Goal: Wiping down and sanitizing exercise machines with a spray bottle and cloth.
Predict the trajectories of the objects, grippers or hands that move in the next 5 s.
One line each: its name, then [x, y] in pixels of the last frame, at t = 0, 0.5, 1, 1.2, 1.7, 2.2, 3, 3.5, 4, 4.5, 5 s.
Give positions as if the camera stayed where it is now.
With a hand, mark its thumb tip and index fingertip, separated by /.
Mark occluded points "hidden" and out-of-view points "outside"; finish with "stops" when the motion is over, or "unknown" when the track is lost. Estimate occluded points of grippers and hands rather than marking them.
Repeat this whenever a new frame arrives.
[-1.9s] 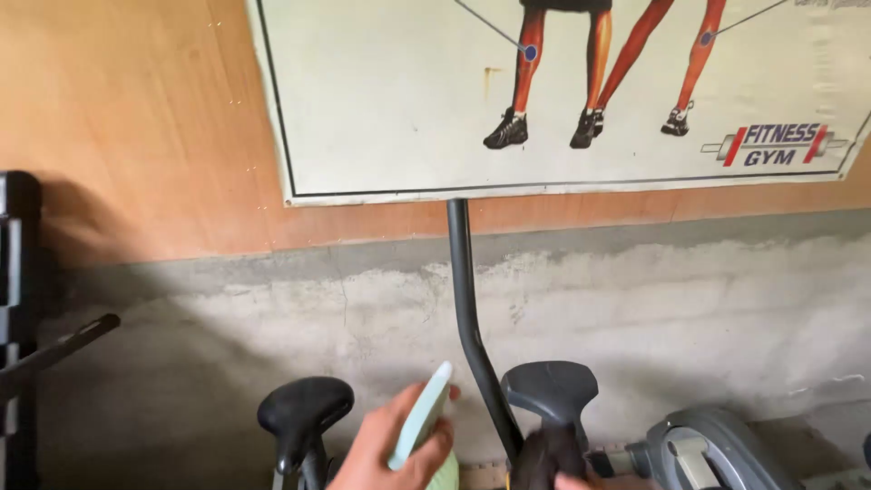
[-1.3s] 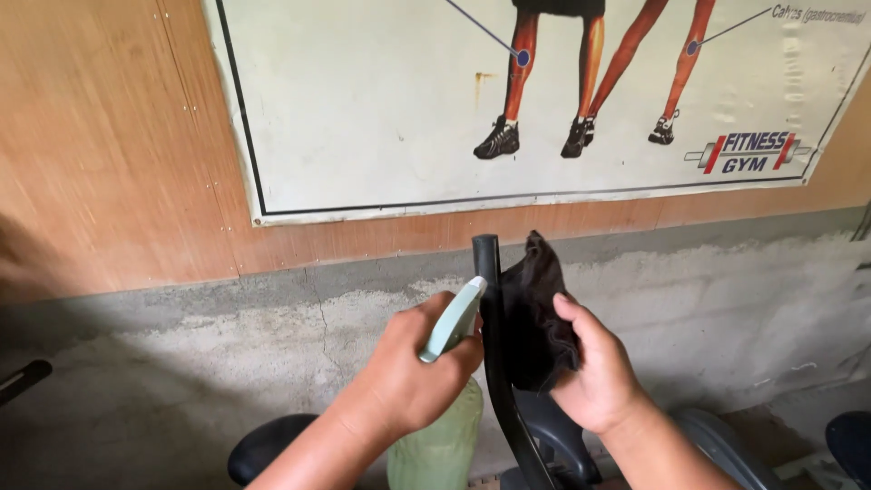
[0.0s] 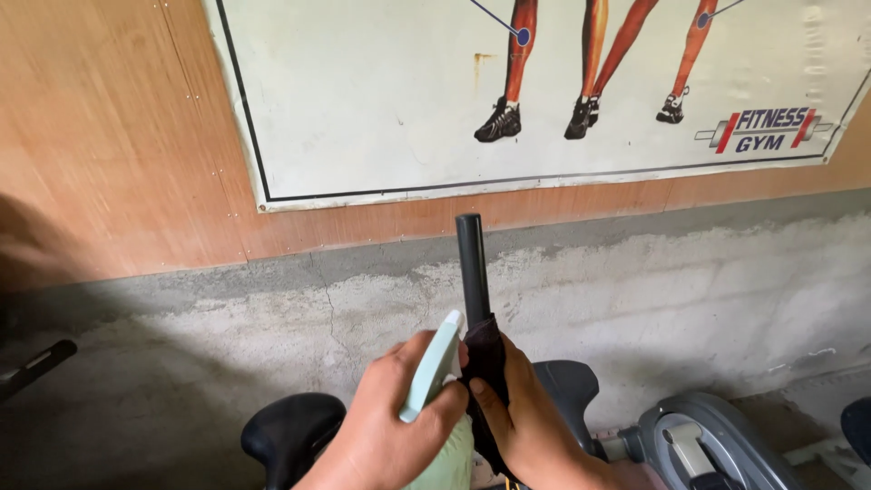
light green spray bottle: [438, 415] [406, 358] [444, 458] outside outside outside outside outside outside outside outside
dark brown cleaning cloth: [486, 365] [454, 230] [490, 384] [520, 470] [502, 434] [525, 462] outside outside outside outside outside
left hand: [450, 389]/[453, 355] [417, 370]/[434, 342] [458, 437]/[464, 382] [485, 479]/[485, 439] outside/[487, 479] outside/[505, 489] outside outside outside outside outside
right hand: [476, 379]/[480, 335] [455, 216]/[449, 213] [476, 392]/[486, 356] [514, 487]/[519, 435] [499, 453]/[516, 401] [522, 482]/[511, 451] outside outside outside outside outside

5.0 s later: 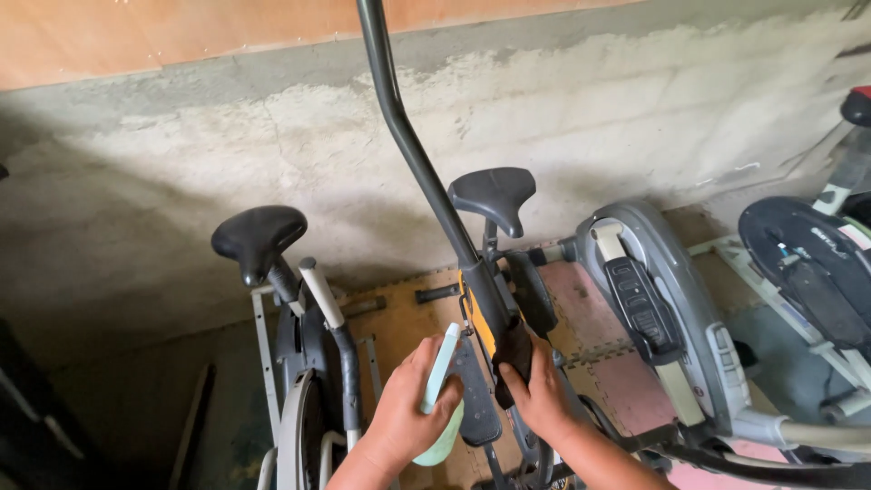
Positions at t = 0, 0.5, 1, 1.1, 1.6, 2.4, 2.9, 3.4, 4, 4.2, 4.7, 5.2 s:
light green spray bottle: [438, 402] [425, 386] [441, 404] [450, 403] [488, 426] [454, 410] [462, 418] [485, 425] [479, 435] [475, 438] [459, 425] [433, 424]
dark brown cleaning cloth: [512, 357] [466, 274] [510, 354] [524, 378] [576, 361] [443, 248] [467, 262] [522, 379] [492, 309] [514, 367] [536, 335] [478, 301]
left hand: [456, 383]/[453, 340] [441, 376]/[443, 333] [459, 390]/[463, 348] [468, 393]/[468, 349] [503, 393]/[503, 364] [459, 379]/[450, 346] [469, 391]/[462, 358] [494, 401]/[485, 364] [489, 416]/[484, 374] [486, 418]/[481, 378] [473, 405]/[466, 367] [443, 410]/[440, 369]
right hand: [504, 365]/[527, 327] [455, 272]/[476, 245] [501, 364]/[497, 334] [517, 391]/[509, 357] [587, 382]/[570, 337] [439, 274]/[475, 215] [459, 285]/[473, 246] [511, 396]/[525, 351] [504, 286]/[475, 299] [509, 353]/[494, 338] [523, 360]/[542, 315] [470, 328]/[460, 296]

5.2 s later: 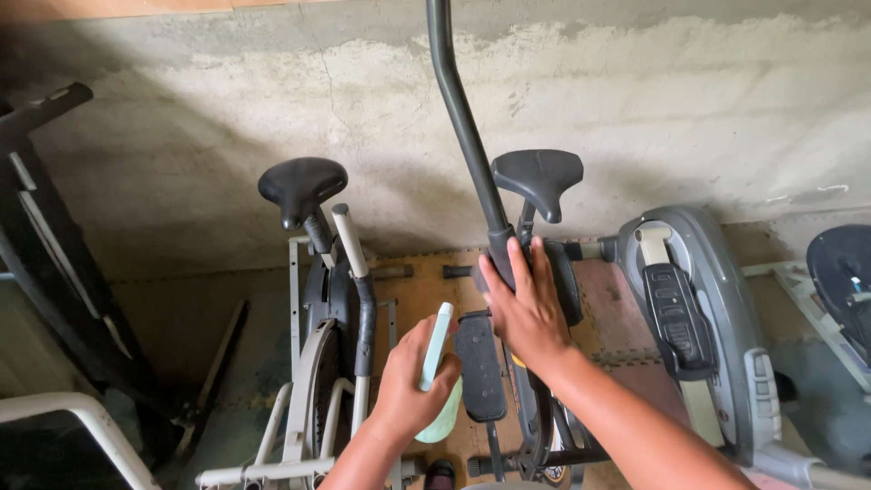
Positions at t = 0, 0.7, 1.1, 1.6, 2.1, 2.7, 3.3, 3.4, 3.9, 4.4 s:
light green spray bottle: [437, 377] [463, 375] [487, 394] [508, 411] [515, 461] outside [545, 480] [552, 480] [536, 475] [527, 479]
dark brown cleaning cloth: [501, 269] [514, 293] [534, 376] [536, 449] [550, 474] [612, 458] [605, 449] [605, 448] [547, 372] [533, 432]
left hand: [449, 366]/[452, 327] [471, 374]/[479, 337] [491, 407]/[510, 370] [509, 424]/[529, 396] [515, 474]/[533, 440] outside/[539, 470] [557, 485]/[549, 456] [562, 481]/[554, 449] [547, 478]/[542, 443] [535, 485]/[528, 448]
right hand: [488, 296]/[483, 261] [503, 307]/[539, 264] [516, 384]/[551, 357] [523, 453]/[547, 434] outside/[560, 469] [628, 445]/[608, 432] [614, 436]/[595, 425] [613, 433]/[594, 421] [547, 391]/[555, 350] [536, 455]/[544, 428]

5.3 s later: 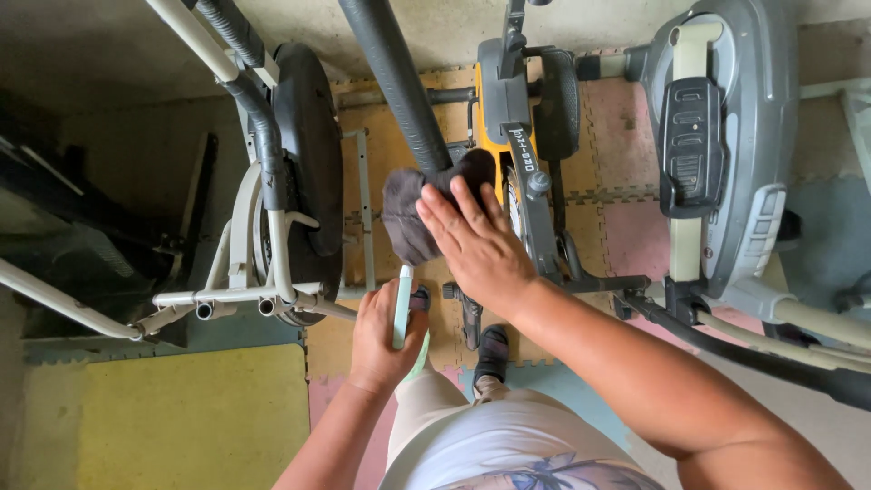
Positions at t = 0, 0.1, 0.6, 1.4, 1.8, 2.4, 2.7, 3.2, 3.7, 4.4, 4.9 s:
light green spray bottle: [406, 327] [405, 328] [407, 338] [405, 334] [402, 324] [404, 312] [401, 319] [423, 346] [399, 425] outside outside
dark brown cleaning cloth: [422, 207] [436, 224] [479, 316] [445, 194] [467, 267] [512, 200] [402, 94] [455, 216] [469, 211] [473, 432] outside
left hand: [415, 314]/[411, 286] [415, 320]/[410, 291] [417, 336]/[413, 306] [415, 333]/[412, 302] [413, 325]/[408, 290] [413, 316]/[411, 281] [411, 318]/[410, 284] [432, 344]/[428, 312] [409, 420]/[391, 386] outside outside
right hand: [454, 234]/[421, 204] [461, 257]/[430, 230] [493, 339]/[476, 328] [440, 214]/[471, 164] [464, 286]/[484, 253] [517, 217]/[510, 207] [404, 149]/[414, 108] [442, 237]/[476, 192] [455, 239]/[483, 202] [495, 448]/[478, 395] outside

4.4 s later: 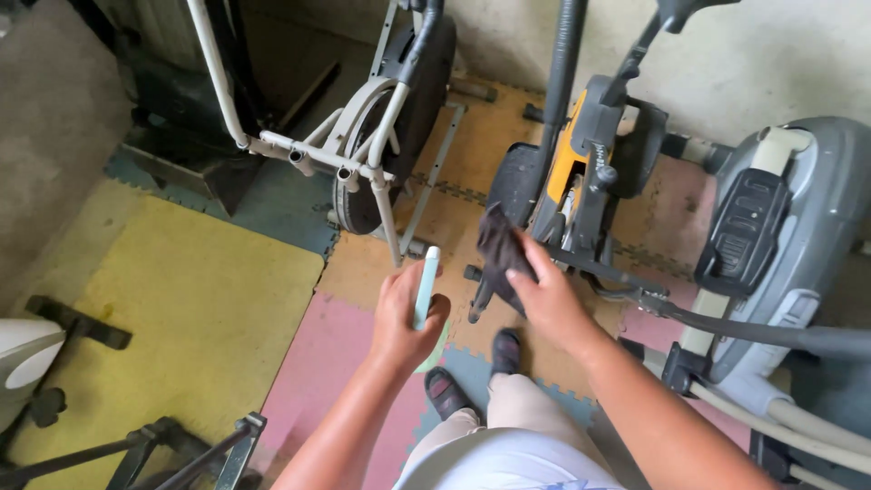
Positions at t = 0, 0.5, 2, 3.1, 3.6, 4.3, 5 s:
light green spray bottle: [427, 306] [438, 370] [426, 312] [496, 116] [484, 135] [473, 253] [488, 263]
dark brown cleaning cloth: [501, 255] [505, 334] [483, 272] outside outside [527, 233] [563, 236]
left hand: [437, 306]/[437, 272] [448, 369]/[433, 328] [436, 310]/[430, 268] [502, 116]/[495, 77] [492, 141]/[491, 101] [494, 240]/[497, 223] [500, 262]/[500, 247]
right hand: [514, 269]/[517, 229] [523, 344]/[492, 287] [498, 270]/[482, 245] outside [546, 47]/outside [528, 256]/[530, 227] [564, 244]/[578, 229]

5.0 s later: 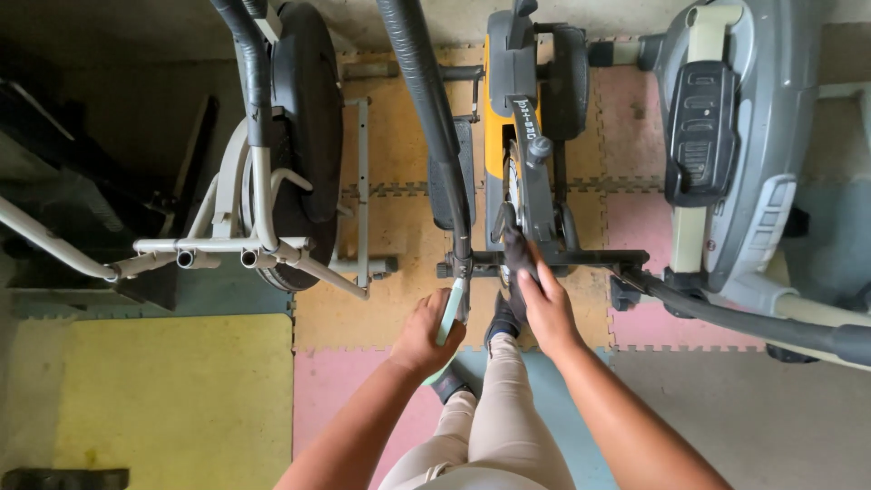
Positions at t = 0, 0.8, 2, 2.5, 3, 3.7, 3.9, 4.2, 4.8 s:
light green spray bottle: [444, 331] [461, 341] [514, 225] [505, 270] [501, 303] [504, 262] [495, 270] [495, 281] [545, 271]
dark brown cleaning cloth: [517, 261] [496, 287] [532, 194] [527, 206] [555, 178] [520, 192] [510, 197] [511, 211] [585, 226]
left hand: [456, 325]/[451, 304] [474, 337]/[476, 308] [524, 220]/[523, 197] [517, 274]/[510, 245] [516, 279]/[506, 273] [512, 264]/[505, 236] [504, 269]/[499, 246] [505, 279]/[500, 256] [554, 273]/[550, 246]
right hand: [520, 274]/[530, 245] [504, 295]/[502, 270] [523, 224]/[530, 194] [520, 240]/[525, 213] [561, 200]/[564, 201] [483, 219]/[493, 208] [489, 219]/[496, 207] [498, 239]/[500, 235] [562, 244]/[574, 228]

